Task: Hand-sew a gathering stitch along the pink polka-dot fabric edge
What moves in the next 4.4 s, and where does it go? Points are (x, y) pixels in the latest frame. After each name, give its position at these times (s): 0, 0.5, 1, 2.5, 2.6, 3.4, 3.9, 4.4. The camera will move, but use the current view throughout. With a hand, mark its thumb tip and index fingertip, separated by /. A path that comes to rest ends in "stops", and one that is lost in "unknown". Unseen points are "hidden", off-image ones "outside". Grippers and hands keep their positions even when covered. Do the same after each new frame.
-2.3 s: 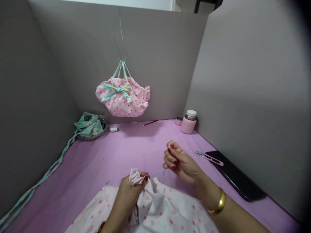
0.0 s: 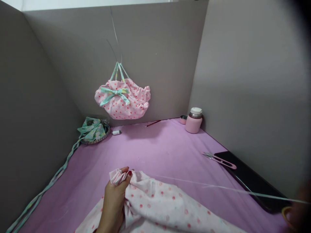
sewing needle with white thread: hidden hidden hidden (148, 174) (147, 176) (147, 177) (149, 180) (149, 180)
left hand: (132, 172)/(127, 168) (135, 175)/(128, 169) (138, 176)/(131, 172) (143, 177)/(142, 184) (144, 178)/(143, 185) (144, 179)/(145, 184) (144, 179)/(145, 187) (145, 181)/(143, 188)

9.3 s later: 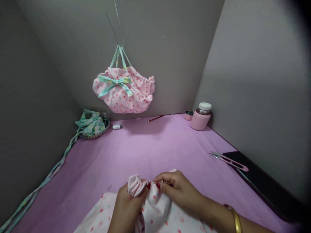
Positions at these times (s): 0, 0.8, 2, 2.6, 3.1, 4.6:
left hand: (151, 183)/(148, 193) (150, 183)/(147, 188) (150, 184)/(148, 191) (148, 180)/(145, 187) (151, 182)/(146, 188) (149, 183)/(144, 190)

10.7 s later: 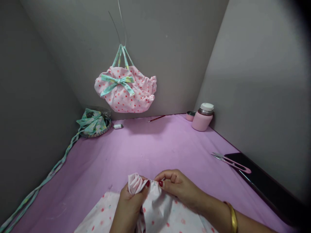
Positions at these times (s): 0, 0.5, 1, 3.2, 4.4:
pink polka-dot fabric piece: (156, 208) (157, 209) (156, 208) (144, 190) (139, 200)
left hand: (151, 182)/(148, 185) (151, 186)/(150, 190) (150, 183)/(148, 189) (153, 182)/(147, 183) (155, 194)/(148, 193)
right hand: (157, 184)/(153, 184) (156, 185)/(147, 183) (156, 185)/(149, 184) (151, 185)/(151, 181) (147, 200)/(147, 203)

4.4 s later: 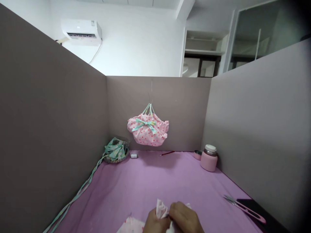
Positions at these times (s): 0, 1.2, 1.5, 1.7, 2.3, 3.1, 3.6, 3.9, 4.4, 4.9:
pink polka-dot fabric piece: (163, 221) outside outside outside outside outside outside outside outside outside
sewing needle with white thread: hidden (178, 195) (188, 178) (206, 160) (179, 185) (175, 202) (175, 199) (176, 198) (186, 185) hidden
left hand: (175, 219)/(168, 219) (177, 227)/(174, 231) (171, 207)/(169, 213) (171, 207)/(169, 211) (172, 209)/(171, 215) (172, 211)/(169, 218) (174, 214)/(173, 218) (174, 214)/(172, 220) (175, 213)/(174, 219) (173, 210)/(171, 215)
right hand: (171, 217)/(170, 223) (175, 188)/(178, 197) (187, 171)/(188, 176) (205, 157)/(204, 162) (182, 184)/(183, 188) (175, 200)/(177, 205) (177, 207)/(172, 205) (177, 195)/(177, 199) (186, 182)/(186, 186) (186, 202)/(190, 208)

